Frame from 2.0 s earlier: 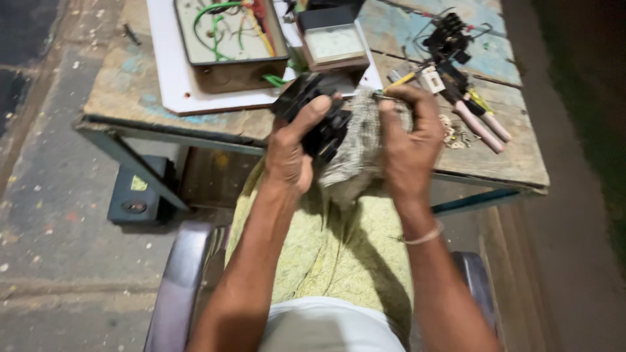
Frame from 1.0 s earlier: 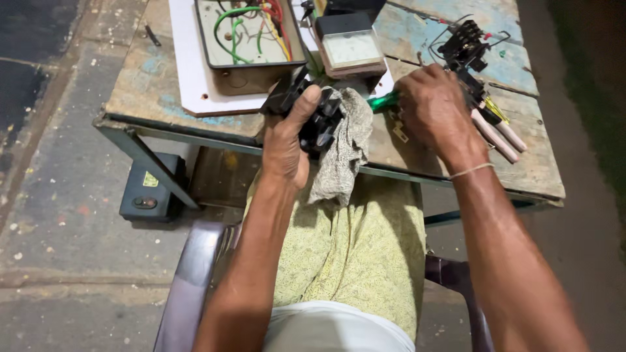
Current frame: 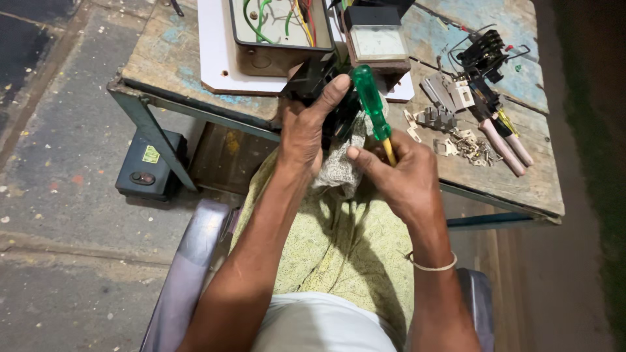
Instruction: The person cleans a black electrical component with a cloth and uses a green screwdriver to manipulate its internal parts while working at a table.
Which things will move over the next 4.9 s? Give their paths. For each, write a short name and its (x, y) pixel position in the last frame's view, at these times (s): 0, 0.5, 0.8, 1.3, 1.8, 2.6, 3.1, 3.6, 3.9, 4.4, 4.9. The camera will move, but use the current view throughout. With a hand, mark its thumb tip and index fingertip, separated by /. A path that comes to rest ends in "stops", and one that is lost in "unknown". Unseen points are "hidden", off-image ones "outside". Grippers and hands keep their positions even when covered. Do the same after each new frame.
black plastic electrical component: (323, 98) (326, 96) (328, 95) (334, 93) (337, 93) (343, 97) (340, 94) (339, 95) (334, 93) (332, 104) (334, 102)
grey cleaning cloth: (342, 161) (344, 159) (342, 161) (348, 159) (340, 171) (341, 176) (340, 172) (351, 164) (351, 160) (370, 150) (369, 155)
green-handled screwdriver: (385, 142) (379, 121) (377, 115) (461, 83) (456, 99) (451, 108) (452, 104) (476, 131) (418, 129) (450, 122) (414, 143)
left hand: (343, 84)/(331, 68) (345, 101)/(332, 66) (349, 124)/(331, 71) (348, 129)/(329, 71) (369, 101)/(344, 70) (368, 107)/(345, 74) (368, 107)/(347, 76) (369, 105)/(346, 80) (361, 100)/(338, 75) (347, 102)/(333, 83) (352, 105)/(335, 82)
right hand: (358, 151)/(370, 159) (360, 124)/(361, 130) (362, 116)/(365, 124) (468, 82)/(443, 88) (471, 91)/(429, 121) (461, 94)/(424, 127) (467, 93)/(427, 124) (492, 121)/(447, 152) (372, 128)/(381, 131) (420, 118)/(427, 131) (389, 139)/(386, 136)

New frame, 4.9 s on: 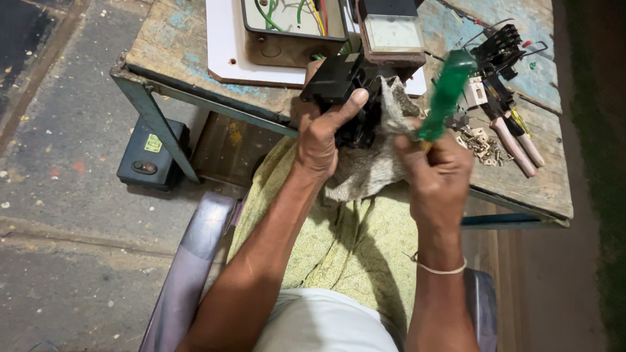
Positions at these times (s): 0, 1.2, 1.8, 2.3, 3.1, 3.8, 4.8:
black plastic electrical component: (345, 97) (350, 107) (361, 108) (368, 123) (377, 106) (371, 102) (365, 96)
grey cleaning cloth: (379, 153) (381, 170) (416, 157) (388, 183) (387, 169) (379, 165) (376, 162)
green-handled screwdriver: (427, 142) (444, 131) (537, 77) (412, 88) (447, 87) (422, 96) (420, 97)
left hand: (364, 100)/(347, 75) (369, 94)/(353, 84) (345, 95)/(378, 93) (356, 100)/(377, 110) (377, 116)/(373, 74) (365, 106)/(372, 86) (370, 107)/(367, 82)
right hand: (401, 136)/(397, 133) (426, 132)/(430, 147) (507, 68)/(494, 99) (400, 96)/(405, 88) (432, 91)/(433, 95) (402, 102)/(411, 110) (409, 97)/(409, 105)

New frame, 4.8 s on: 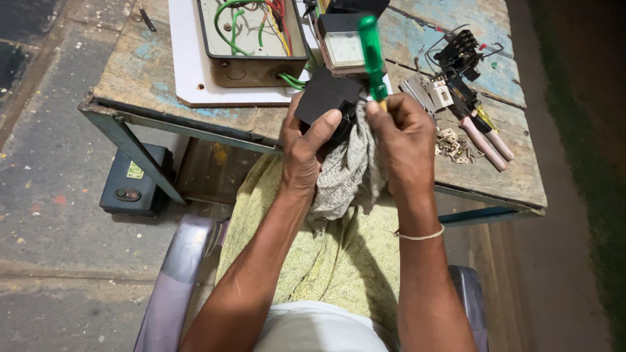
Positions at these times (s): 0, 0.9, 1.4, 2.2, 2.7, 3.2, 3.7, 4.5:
black plastic electrical component: (328, 106) (330, 105) (328, 107) (319, 97) (317, 99) (313, 99) (315, 103) (321, 102)
grey cleaning cloth: (346, 168) (343, 177) (344, 177) (346, 166) (339, 172) (344, 166) (337, 171) (335, 176)
green-handled screwdriver: (381, 102) (473, 116) (508, 126) (420, 117) (376, 118) (508, 100) (432, 103) (406, 96)
left hand: (332, 116)/(330, 92) (327, 120)/(329, 93) (321, 120)/(328, 90) (303, 109)/(315, 81) (347, 131)/(325, 87) (336, 127)/(320, 91) (335, 125)/(331, 109) (329, 110)/(332, 95)
right hand: (371, 103)/(373, 110) (479, 88)/(439, 126) (524, 101)/(466, 136) (389, 127)/(391, 125) (350, 114)/(360, 104) (506, 81)/(463, 123) (423, 95)/(409, 125) (401, 99)/(397, 125)

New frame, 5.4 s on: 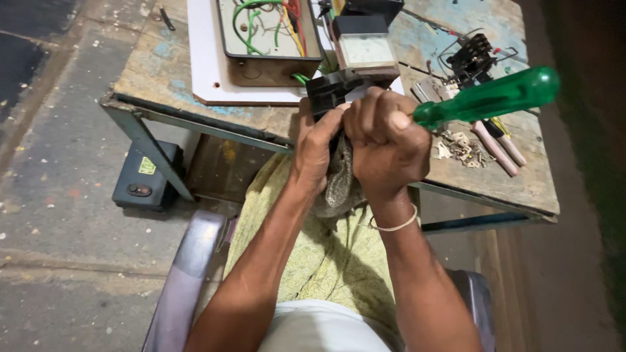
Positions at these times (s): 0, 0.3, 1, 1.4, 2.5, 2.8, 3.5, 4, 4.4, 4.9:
black plastic electrical component: (334, 99) (338, 97) (333, 97) (328, 99) (314, 87) (317, 89) (320, 98) (318, 92) (313, 94) (324, 94)
grey cleaning cloth: (340, 176) (341, 177) (337, 179) (352, 171) (343, 144) (341, 142) (357, 148) (342, 149) (368, 125) (350, 144)
green-handled screwdriver: (413, 117) (418, 126) (381, 142) (401, 141) (387, 134) (367, 137) (415, 110) (359, 127) (422, 109) (385, 127)
left hand: (342, 109)/(349, 104) (344, 110)/(337, 97) (337, 105)/(329, 93) (341, 106)/(334, 95) (333, 101)/(325, 76) (341, 114)/(307, 85) (334, 105)/(316, 78) (334, 119)/(325, 99) (329, 103)/(314, 81) (344, 118)/(317, 92)
right hand: (405, 117)/(396, 139) (405, 127)/(398, 143) (359, 140)/(371, 155) (390, 129)/(394, 146) (361, 133)/(366, 112) (351, 132)/(349, 115) (384, 105)/(380, 109) (362, 131)/(350, 95) (413, 109)/(411, 95) (359, 102)/(367, 104)

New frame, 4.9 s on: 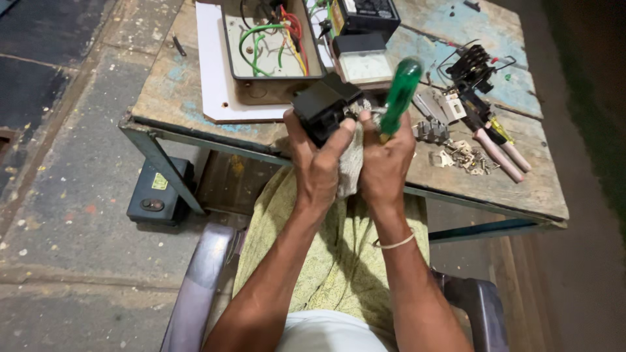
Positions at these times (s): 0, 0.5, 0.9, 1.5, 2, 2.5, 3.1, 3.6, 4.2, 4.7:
black plastic electrical component: (326, 107) (335, 118) (338, 111) (307, 129) (309, 126) (319, 127) (312, 130) (320, 129) (296, 121) (306, 122)
grey cleaning cloth: (352, 153) (355, 163) (373, 138) (386, 164) (342, 172) (355, 175) (374, 199) (372, 158) (355, 136) (359, 153)
green-handled screwdriver: (385, 135) (386, 136) (403, 146) (459, 158) (350, 187) (377, 193) (433, 193) (412, 153) (397, 165) (393, 134)
left hand: (345, 128)/(319, 104) (338, 160)/(341, 97) (362, 144)/(337, 96) (287, 134)/(321, 111) (311, 132)/(316, 113) (328, 138)/(328, 117) (306, 130)/(321, 107) (323, 132)/(329, 110) (302, 119)/(294, 93) (317, 127)/(297, 101)
right hand: (359, 113)/(367, 114) (356, 133)/(362, 123) (363, 124)/(381, 126) (412, 139)/(420, 112) (309, 182)/(327, 147) (323, 187)/(341, 153) (407, 167)/(406, 156) (379, 134)/(385, 125) (373, 153)/(384, 167) (370, 130)/(381, 135)

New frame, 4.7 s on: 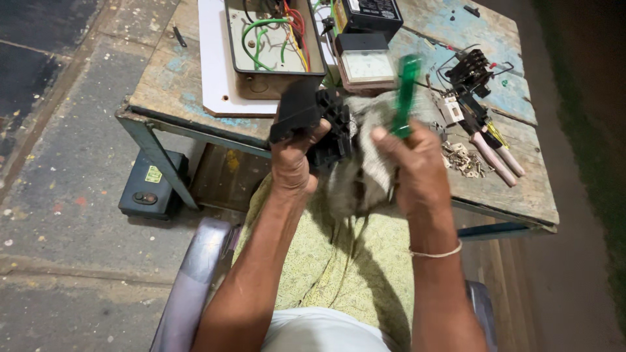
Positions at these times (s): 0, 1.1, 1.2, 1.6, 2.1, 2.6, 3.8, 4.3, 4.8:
grey cleaning cloth: (366, 154) (356, 164) (358, 158) (358, 155) (353, 162) (348, 161) (354, 154) (343, 164) (351, 161)
green-handled screwdriver: (400, 137) (379, 132) (380, 133) (380, 129) (445, 101) (450, 115) (452, 119) (425, 84) (447, 67)
left hand: (323, 126)/(305, 99) (348, 132)/(317, 101) (347, 134)/(315, 98) (348, 132)/(314, 94) (346, 133)/(332, 107) (344, 135)/(316, 99) (333, 124)/(316, 105) (328, 130)/(294, 102) (333, 122)/(313, 102)
right hand: (378, 131)/(388, 137) (352, 132)/(361, 131) (357, 134)/(367, 140) (366, 125)/(372, 126) (494, 78)/(439, 112) (466, 99)/(428, 130) (471, 116)/(427, 124) (437, 79)/(399, 104) (472, 52)/(424, 84)

